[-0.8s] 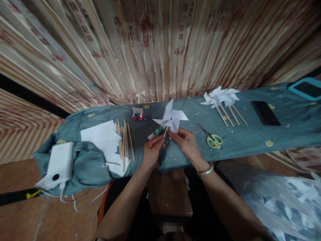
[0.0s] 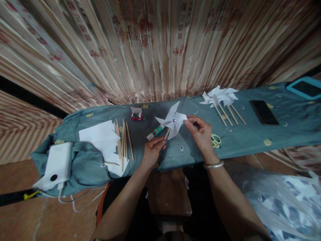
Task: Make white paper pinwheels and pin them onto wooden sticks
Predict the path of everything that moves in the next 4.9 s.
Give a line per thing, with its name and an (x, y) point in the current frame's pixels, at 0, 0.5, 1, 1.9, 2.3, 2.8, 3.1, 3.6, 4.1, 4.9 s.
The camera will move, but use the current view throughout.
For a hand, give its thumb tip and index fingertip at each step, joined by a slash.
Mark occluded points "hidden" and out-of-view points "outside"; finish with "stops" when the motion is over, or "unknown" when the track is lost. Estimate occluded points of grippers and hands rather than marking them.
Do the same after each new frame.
white paper pinwheel on a wooden stick: (174, 121) (171, 120) (170, 119) (170, 119) (173, 121) (172, 120) (171, 119) (170, 119) (171, 119) (157, 112)
left hand: (167, 140)/(167, 138) (165, 139)/(165, 136) (165, 138)/(164, 136) (164, 139)/(164, 136) (166, 140)/(166, 139) (165, 139)/(165, 136) (164, 138)/(164, 135) (164, 138)/(163, 135) (164, 138)/(165, 135) (162, 133)/(160, 131)
right hand: (185, 122)/(185, 122) (180, 125)/(183, 131) (172, 130)/(178, 137) (174, 128)/(176, 136) (187, 122)/(188, 121) (184, 125)/(185, 127) (180, 127)/(183, 131) (174, 131)/(177, 135) (169, 133)/(170, 135) (159, 146)/(159, 147)

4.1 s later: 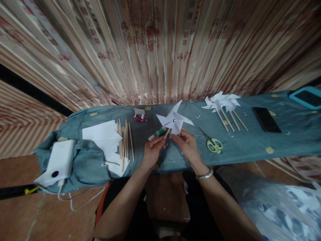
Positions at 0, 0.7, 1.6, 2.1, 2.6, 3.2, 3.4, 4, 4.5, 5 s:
white paper pinwheel on a wooden stick: (174, 121) (160, 114) (204, 101) (207, 106) stops
left hand: (166, 140)/(167, 137) (164, 135)/(162, 133) (172, 143)/(169, 138) (171, 147)/(170, 141) (181, 156)/(177, 154) (192, 213)/(198, 211) unknown
right hand: (171, 135)/(172, 138) (161, 148)/(161, 149) (210, 120)/(210, 120) (212, 121)/(213, 119) (181, 121)/(184, 116) stops

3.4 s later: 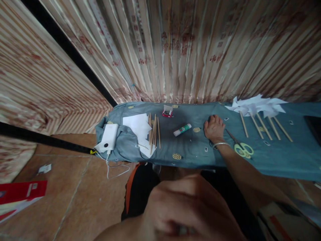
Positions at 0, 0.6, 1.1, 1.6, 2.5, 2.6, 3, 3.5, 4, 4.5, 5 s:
left hand: outside (152, 139)/(152, 145) (146, 133)/(143, 127) (143, 130)/(144, 129) (141, 129)/(140, 129) (141, 129)/(140, 130) (141, 128)/(139, 133) (141, 131)/(141, 130) (144, 133)/(144, 131) (139, 133)/(141, 133) (139, 131)/(138, 134)

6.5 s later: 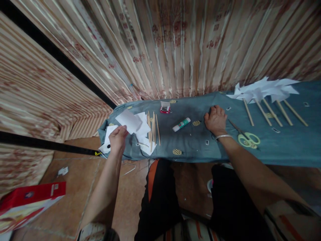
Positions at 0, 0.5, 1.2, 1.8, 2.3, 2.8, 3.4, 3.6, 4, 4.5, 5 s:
square sheet of white paper: (129, 121) (195, 131) (198, 138) (195, 138) (194, 137) (194, 137) (196, 137) (196, 139) (196, 139) (196, 134) (205, 134)
left hand: (128, 126)/(126, 127) (190, 139)/(191, 140) (193, 147)/(196, 142) (190, 146)/(194, 140) (197, 155)/(201, 144) (197, 157)/(200, 145) (193, 157)/(198, 145) (185, 160)/(191, 148) (180, 163)/(187, 150) (183, 164)/(188, 149) (200, 148)/(210, 138)
right hand: (206, 114)/(211, 108) (211, 126)/(211, 115) (205, 141)/(204, 142) (198, 135)/(197, 136) (198, 135)/(198, 136) (198, 135)/(198, 136) (201, 138)/(205, 128) (212, 138)/(215, 128) (215, 136)/(212, 130) (208, 136)/(206, 135) (211, 147)/(203, 147)

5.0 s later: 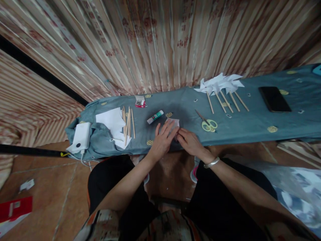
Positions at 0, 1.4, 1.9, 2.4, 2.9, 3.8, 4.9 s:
square sheet of white paper: (173, 125) (169, 130) (169, 131) (169, 132) (170, 131) (169, 134) (164, 120)
left hand: (170, 137)/(177, 128) (170, 146)/(175, 135) (173, 149)/(173, 136) (173, 149)/(173, 136) (172, 149)/(173, 136) (155, 154)/(157, 141) (169, 127)/(167, 124)
right hand: (178, 135)/(172, 137) (176, 133)/(178, 136) (176, 133)/(178, 136) (176, 133)/(178, 136) (175, 135)/(178, 135) (186, 132)/(185, 133) (171, 125)/(173, 127)

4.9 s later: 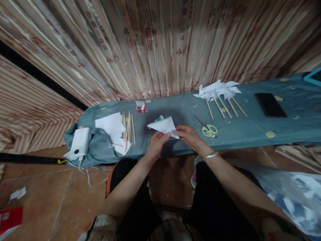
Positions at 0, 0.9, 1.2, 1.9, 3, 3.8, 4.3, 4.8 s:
square sheet of white paper: (165, 126) (168, 127) (167, 127) (168, 129) (163, 119) (159, 115) (164, 118) (172, 125)
scissors with light green handles: (206, 127) (206, 127) (206, 127) (206, 127) (204, 126) (184, 123) (180, 122) (187, 119)
left hand: (171, 133)/(168, 130) (172, 129)/(170, 128) (172, 130)/(171, 129) (162, 125)/(166, 124) (161, 118)/(159, 118) (162, 118)/(159, 116) (165, 119)/(163, 119) (173, 128)/(171, 124)
right hand: (172, 131)/(174, 132) (177, 127)/(178, 125) (172, 125)/(172, 122) (175, 130)/(170, 130) (207, 131)/(210, 129) (184, 127)/(184, 125) (181, 123)/(178, 126) (180, 125)/(183, 121)

